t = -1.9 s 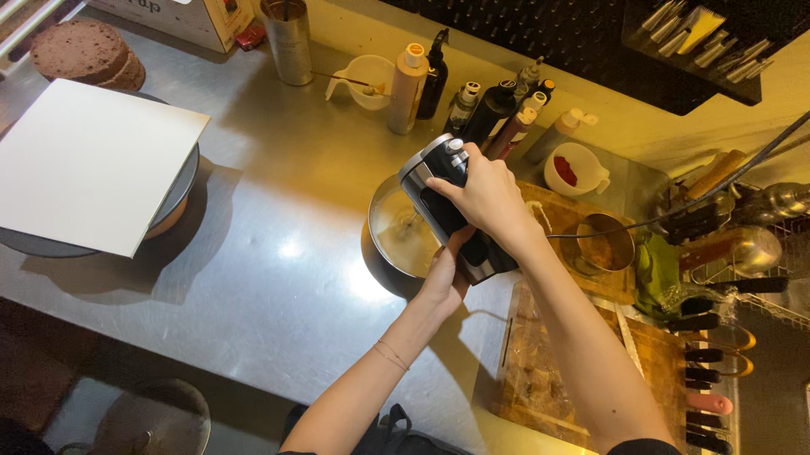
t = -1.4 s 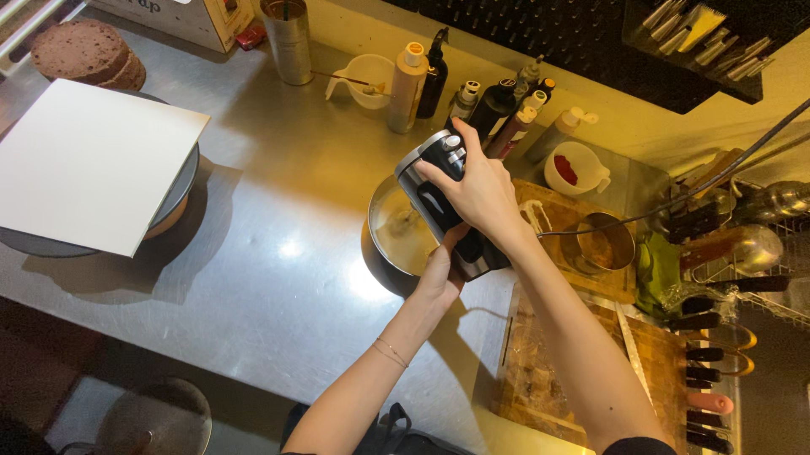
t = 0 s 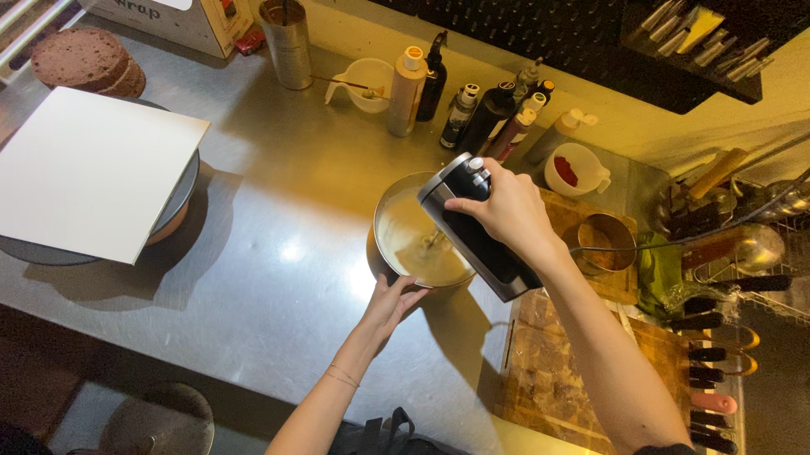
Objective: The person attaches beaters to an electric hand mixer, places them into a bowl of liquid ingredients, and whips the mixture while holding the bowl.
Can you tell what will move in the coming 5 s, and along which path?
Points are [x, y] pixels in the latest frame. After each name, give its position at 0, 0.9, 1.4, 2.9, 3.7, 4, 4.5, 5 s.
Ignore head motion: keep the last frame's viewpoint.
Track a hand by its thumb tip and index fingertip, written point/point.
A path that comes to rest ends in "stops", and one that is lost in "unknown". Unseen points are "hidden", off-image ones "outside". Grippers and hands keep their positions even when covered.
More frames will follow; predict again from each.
black and silver electric hand mixer: [480, 227] [476, 232] [471, 206] [463, 203] [464, 205] [458, 205] stops
left hand: [410, 275]/[394, 270] [398, 266]/[391, 256] [378, 237]/[373, 231] [418, 271]/[394, 254] [377, 242]/[367, 233] [415, 275]/[387, 255] [391, 259]/[377, 227] [381, 244]/[372, 227]
right hand: [446, 204]/[470, 173] [446, 208]/[472, 174] [437, 181]/[471, 150] [433, 181]/[465, 148] [435, 185]/[464, 151] [429, 187]/[459, 151] [428, 191]/[455, 150] [425, 192]/[449, 150]

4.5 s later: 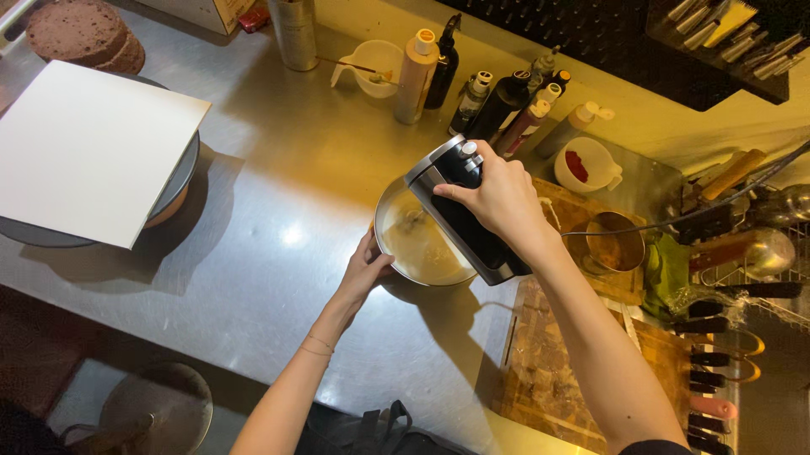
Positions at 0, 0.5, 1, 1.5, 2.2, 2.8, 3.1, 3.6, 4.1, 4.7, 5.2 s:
black and silver electric hand mixer: [467, 209] [463, 212] [454, 213] [454, 216] [445, 221] [444, 222] [442, 223] [436, 222] [436, 223] [473, 226] [465, 228]
steel mixing bowl of cream: [427, 231] [424, 233] [419, 238] [418, 239] [414, 245] [410, 243] [405, 248] [402, 248] [402, 248] [414, 234] [422, 231]
left hand: [392, 256]/[379, 222] [382, 240]/[374, 221] [404, 284]/[393, 271] [376, 263]/[371, 244] [394, 295]/[373, 273] [367, 265]/[359, 244] [345, 254]/[341, 237] [382, 292]/[355, 268] [377, 291]/[356, 263] [382, 273]/[368, 241] [392, 268]/[380, 238]
right hand: [435, 190]/[466, 148] [432, 192]/[460, 147] [422, 198]/[449, 150] [423, 201]/[448, 155] [416, 209]/[438, 161] [412, 210]/[435, 159] [408, 210]/[430, 160] [399, 209]/[422, 161] [401, 209]/[424, 161] [439, 201]/[470, 167] [434, 205]/[463, 169]

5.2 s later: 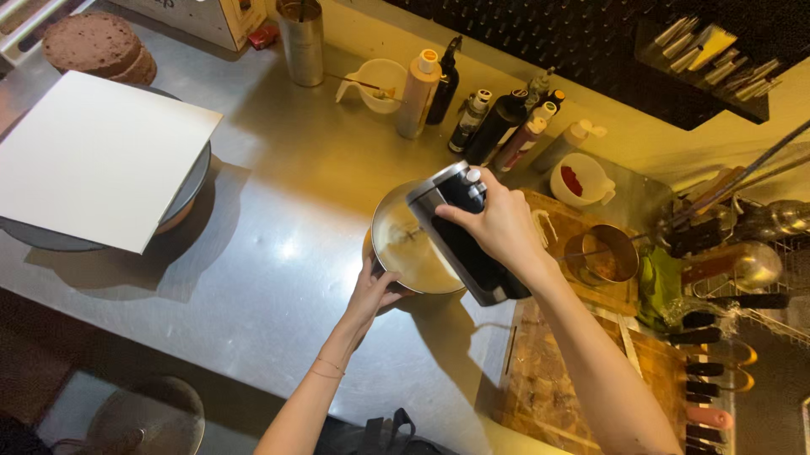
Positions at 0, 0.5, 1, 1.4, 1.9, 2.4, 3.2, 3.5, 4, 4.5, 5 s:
black and silver electric hand mixer: [468, 233] [482, 245] [490, 235] [479, 240] [476, 228] [466, 215] [466, 219] [461, 212] [489, 235] [470, 213] [482, 229]
left hand: [397, 273]/[384, 245] [394, 271]/[383, 242] [384, 262]/[376, 239] [398, 195]/[391, 169] [493, 165]/[486, 160] [478, 146]/[467, 145] [376, 224]/[344, 205] [407, 272]/[385, 265] [380, 242]/[371, 229] [418, 272]/[395, 261] [391, 252]/[383, 225]
right hand: [439, 210]/[466, 177] [447, 218]/[477, 183] [458, 208]/[489, 179] [445, 215]/[477, 183] [450, 191]/[475, 169] [439, 185]/[468, 165] [444, 195]/[474, 169] [441, 192]/[467, 165] [467, 208]/[492, 183] [452, 190]/[479, 162] [465, 202]/[487, 172]

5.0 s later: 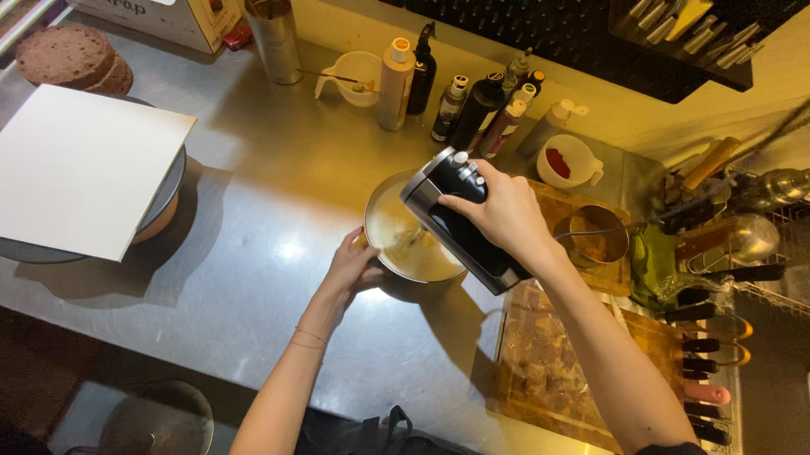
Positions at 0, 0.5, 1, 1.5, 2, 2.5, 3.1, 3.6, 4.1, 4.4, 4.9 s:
black and silver electric hand mixer: [464, 220] [474, 215] [464, 210] [459, 225] [462, 204] [451, 208] [446, 202] [444, 204] [439, 203] [437, 204] [431, 206]
steel mixing bowl of cream: [418, 227] [427, 230] [423, 234] [417, 234] [422, 231] [419, 233] [415, 234] [415, 236] [407, 237] stops
left hand: [382, 250]/[374, 223] [410, 274]/[390, 263] [380, 255]/[365, 247] [383, 263]/[372, 247] [410, 274]/[394, 257] [391, 265]/[378, 243] [406, 280]/[387, 258] [376, 258]/[366, 230] [362, 257]/[346, 249] [400, 285]/[380, 265] [358, 258]/[354, 236]
right hand: [445, 194]/[467, 162] [448, 191]/[473, 166] [446, 191]/[471, 162] [440, 203]/[463, 167] [442, 181]/[473, 155] [429, 188]/[452, 156] [424, 182]/[449, 150] [421, 183]/[445, 151] [419, 184]/[441, 150] [416, 186]/[438, 151] [409, 190]/[431, 153]

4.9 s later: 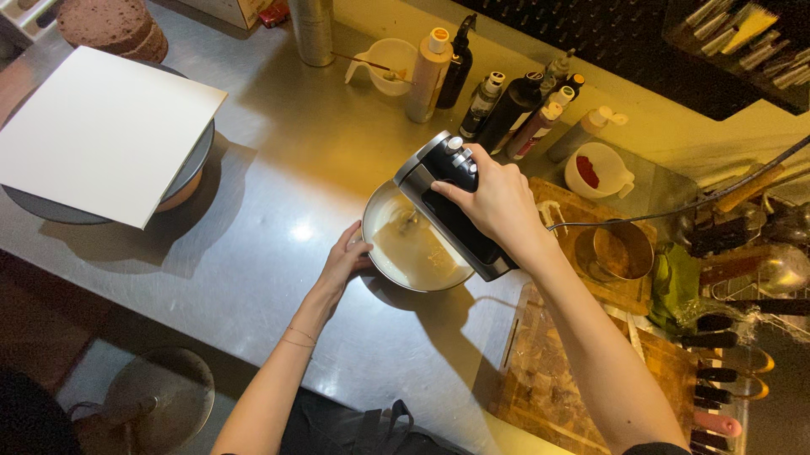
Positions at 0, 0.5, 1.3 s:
black and silver electric hand mixer: [456, 205] [446, 203] [492, 213]
steel mixing bowl of cream: [419, 234] [406, 230] [444, 238]
left hand: [371, 248]/[369, 225] [401, 281]/[366, 252] [402, 245]/[397, 225]
right hand: [435, 186]/[461, 148] [427, 185]/[453, 147] [472, 187]/[502, 159]

